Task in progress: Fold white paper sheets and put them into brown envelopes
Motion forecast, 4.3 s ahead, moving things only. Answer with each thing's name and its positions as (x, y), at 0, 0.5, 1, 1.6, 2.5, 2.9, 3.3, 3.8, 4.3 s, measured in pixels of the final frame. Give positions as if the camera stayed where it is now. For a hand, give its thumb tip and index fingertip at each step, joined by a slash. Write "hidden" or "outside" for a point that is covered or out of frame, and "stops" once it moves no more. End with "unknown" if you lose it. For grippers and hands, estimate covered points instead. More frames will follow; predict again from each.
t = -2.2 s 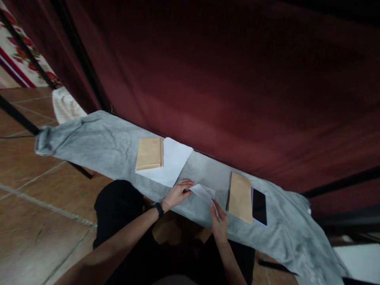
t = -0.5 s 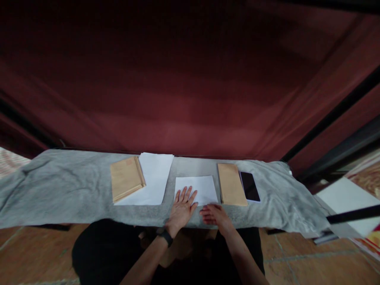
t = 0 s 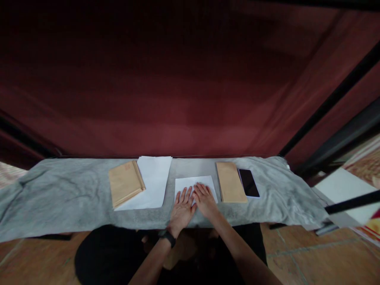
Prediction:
left hand: (195, 205)/(196, 193) (196, 204)/(195, 193) (195, 204)/(196, 191) (193, 198)/(197, 188) (192, 196)/(189, 184) (186, 198)/(180, 187) (197, 209)/(197, 195) (200, 213)/(200, 199) (199, 214)/(198, 201)
right hand: (195, 195)/(193, 188) (192, 191)/(190, 183) (195, 197)/(192, 188) (199, 211)/(195, 200) (199, 209)/(196, 199) (202, 204)/(201, 193) (202, 204)/(202, 192) (204, 204)/(205, 192) (195, 199)/(192, 190)

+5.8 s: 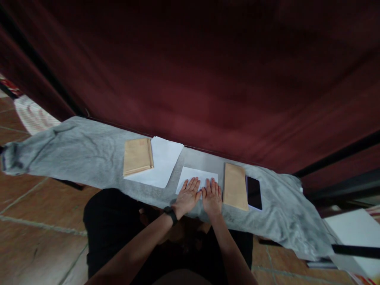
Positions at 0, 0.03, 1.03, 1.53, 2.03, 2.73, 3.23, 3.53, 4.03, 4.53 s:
left hand: (200, 193)/(200, 182) (200, 191)/(200, 181) (198, 182)/(197, 171) (197, 182)/(197, 172) (198, 183)/(196, 171) (195, 182)/(196, 171) (196, 181)/(196, 171) (195, 181)/(192, 171) (187, 183)/(183, 173) (201, 194)/(200, 183)
right hand: (204, 190)/(208, 180) (204, 190)/(208, 180) (203, 186)/(206, 178) (201, 183)/(204, 175) (205, 184)/(212, 176) (199, 182)/(201, 174) (203, 183)/(207, 175) stops

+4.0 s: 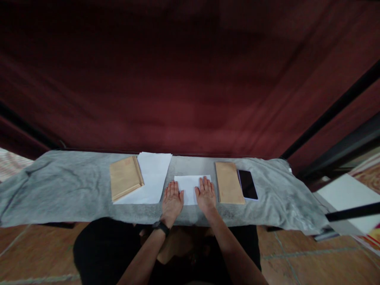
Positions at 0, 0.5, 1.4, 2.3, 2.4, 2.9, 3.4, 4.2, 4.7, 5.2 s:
left hand: (181, 192)/(176, 183) (196, 200)/(194, 189) (191, 205)/(191, 192) (192, 206)/(194, 193) (192, 206)/(194, 193) (193, 206)/(194, 194) (193, 206)/(194, 193) (192, 205)/(191, 193) (197, 192)/(196, 182) (187, 188)/(183, 179)
right hand: (197, 189)/(201, 179) (198, 190)/(201, 179) (196, 207)/(194, 196) (205, 216)/(206, 201) (203, 213)/(203, 199) (197, 202)/(197, 192) (201, 197)/(201, 187) (198, 190)/(201, 180) stops

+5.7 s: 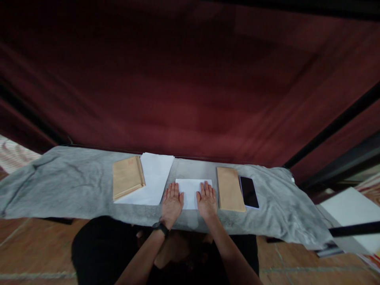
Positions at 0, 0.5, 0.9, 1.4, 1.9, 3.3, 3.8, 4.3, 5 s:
folded white paper sheet: (193, 194) (193, 194) (193, 193) (192, 190) (191, 199) (192, 204) stops
left hand: (181, 195)/(177, 185) (180, 201)/(177, 191) (178, 198)/(175, 190) (177, 191)/(177, 194) (184, 218)/(189, 215) (172, 219)/(187, 207) (190, 206)/(195, 197) (197, 197)/(199, 187) (197, 199)/(201, 189)
right hand: (199, 194)/(202, 184) (192, 201)/(194, 190) (198, 204)/(202, 193) (200, 204)/(202, 192) (208, 209)/(210, 191) (212, 216)/(201, 205) (212, 218)/(201, 205) stops

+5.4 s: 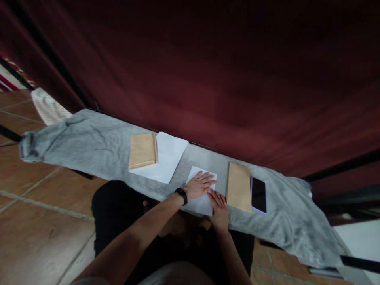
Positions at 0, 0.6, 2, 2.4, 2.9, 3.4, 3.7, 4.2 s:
folded white paper sheet: (201, 191) (200, 191) (200, 189) (200, 189) (200, 190) (202, 186) (202, 181) (202, 182)
left hand: (208, 189)/(215, 184) (203, 181)/(207, 174) (189, 208)/(198, 198) (182, 206)/(193, 195) (180, 205)/(192, 199) (190, 189)/(192, 186) (190, 181)/(188, 168) (190, 182)/(195, 173)
right hand: (212, 209)/(207, 194) (213, 208)/(206, 194) (194, 204)/(197, 191) (205, 210)/(209, 196) (214, 219)/(212, 203) (214, 199)/(212, 196) (215, 191)/(214, 187) (211, 189)/(212, 182)

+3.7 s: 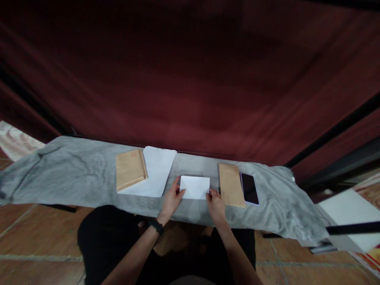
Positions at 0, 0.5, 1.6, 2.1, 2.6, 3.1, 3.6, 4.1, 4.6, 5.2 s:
left hand: (183, 189)/(179, 177) (184, 191)/(187, 181) (185, 193)/(182, 182) (193, 194)/(194, 184) (194, 194)/(192, 182) (188, 197)/(188, 187) (185, 196)/(190, 193) (183, 184)/(181, 178) (180, 195)/(183, 184) (193, 204)/(194, 190)
right hand: (209, 194)/(207, 190) (205, 193)/(204, 186) (199, 191)/(204, 182) (193, 195)/(192, 185) (200, 195)/(203, 185) (203, 197)/(207, 186) (203, 201)/(204, 188) (206, 189)/(204, 190) (206, 188)/(207, 180) (198, 205)/(199, 193)

